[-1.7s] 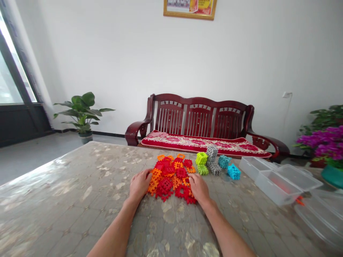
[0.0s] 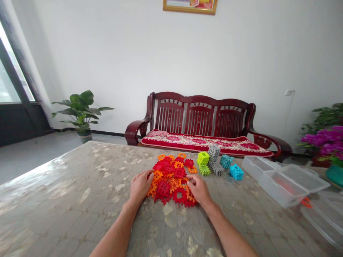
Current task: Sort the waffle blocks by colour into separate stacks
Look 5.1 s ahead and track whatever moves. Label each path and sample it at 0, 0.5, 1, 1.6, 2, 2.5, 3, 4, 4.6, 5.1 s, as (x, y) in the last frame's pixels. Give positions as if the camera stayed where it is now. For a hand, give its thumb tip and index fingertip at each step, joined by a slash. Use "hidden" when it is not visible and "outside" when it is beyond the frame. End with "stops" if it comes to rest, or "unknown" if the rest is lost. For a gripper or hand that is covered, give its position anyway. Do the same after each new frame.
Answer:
light orange grid waffle block: (184, 182) (184, 182) (185, 180) (185, 181) (184, 181) (186, 182) (193, 196) stops
right hand: (189, 182)/(185, 178) (190, 183)/(188, 175) (185, 183)/(185, 174) (184, 185)/(184, 174) (186, 183)/(185, 174) (183, 186)/(184, 173) (207, 176)/(203, 168) (207, 172)/(204, 172) (206, 170)/(203, 170) (203, 166)/(202, 167)

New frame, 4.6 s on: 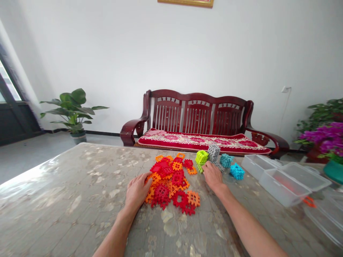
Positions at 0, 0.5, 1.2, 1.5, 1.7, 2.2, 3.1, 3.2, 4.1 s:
light orange grid waffle block: (193, 198) (193, 198) (193, 198) (193, 198) (193, 198) (193, 196) (197, 210) (197, 204) (204, 178)
right hand: (206, 170)/(203, 170) (203, 167)/(202, 167) (203, 167)/(201, 167) (204, 168)/(200, 166) (200, 174)/(196, 169) (194, 207)/(191, 187) (200, 226)/(191, 198) (201, 219)/(192, 198) (206, 182)/(203, 179)

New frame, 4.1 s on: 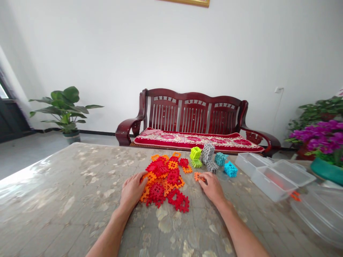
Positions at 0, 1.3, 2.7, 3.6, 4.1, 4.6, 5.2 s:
light orange grid waffle block: (199, 176) (190, 185) stops
orange waffle block: (187, 169) (188, 170) hidden hidden (201, 174) (201, 174) hidden
orange open-centre waffle block: (176, 155) (176, 155) (176, 154) (193, 172) (197, 183) (198, 181) (201, 173)
right hand: (201, 180)/(198, 177) (192, 174)/(188, 171) (179, 154)/(176, 152) (198, 174)/(192, 171) (198, 189)/(196, 182) (201, 187)/(200, 187) (202, 177)/(204, 176)

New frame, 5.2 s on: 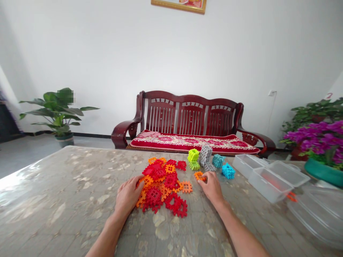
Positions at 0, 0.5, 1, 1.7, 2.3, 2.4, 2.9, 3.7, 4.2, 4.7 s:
orange waffle block: (170, 168) (170, 168) (170, 168) (170, 168) (170, 168) (170, 168) (174, 168) (189, 168) (197, 172) (196, 173)
left hand: (142, 182)/(144, 178) (142, 182)/(144, 178) (143, 180)/(144, 174) (154, 182)/(154, 174) (146, 176)/(147, 172) (144, 176)/(147, 173) stops
right hand: (200, 179)/(202, 178) (198, 179)/(201, 178) (197, 178)/(200, 175) (200, 179)/(201, 175) (203, 178)/(201, 172) (203, 177)/(200, 172) (181, 170)/(178, 162) (193, 165)/(191, 161) (202, 168)/(201, 165) (193, 174)/(200, 166)

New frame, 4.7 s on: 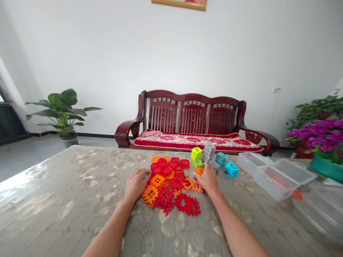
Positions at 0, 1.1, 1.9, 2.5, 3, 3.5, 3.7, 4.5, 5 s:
orange square-hole waffle block: hidden hidden hidden (187, 184) (177, 179) (177, 179) (177, 180) (203, 173) (202, 172)
left hand: (147, 176)/(150, 173) (147, 176)/(150, 173) (151, 173)/(152, 176) (156, 176)/(154, 176) (167, 187)/(169, 176) (142, 173)/(145, 170) (143, 174)/(146, 172) stops
right hand: (196, 172)/(204, 164) (201, 174)/(205, 165) (200, 173)/(199, 166) (193, 176)/(187, 172) (187, 179)/(182, 174) (179, 186)/(178, 172) (180, 185)/(178, 173) (209, 173)/(206, 164) (201, 176)/(206, 167)

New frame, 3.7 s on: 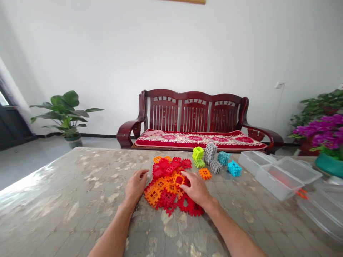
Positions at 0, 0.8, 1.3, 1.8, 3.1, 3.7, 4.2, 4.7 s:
orange square-hole waffle block: (179, 180) (205, 172) stops
right hand: (182, 185)/(180, 173) (210, 173)/(208, 164) (203, 176)/(208, 167) (201, 175)/(207, 168) (214, 168)/(209, 166) unknown

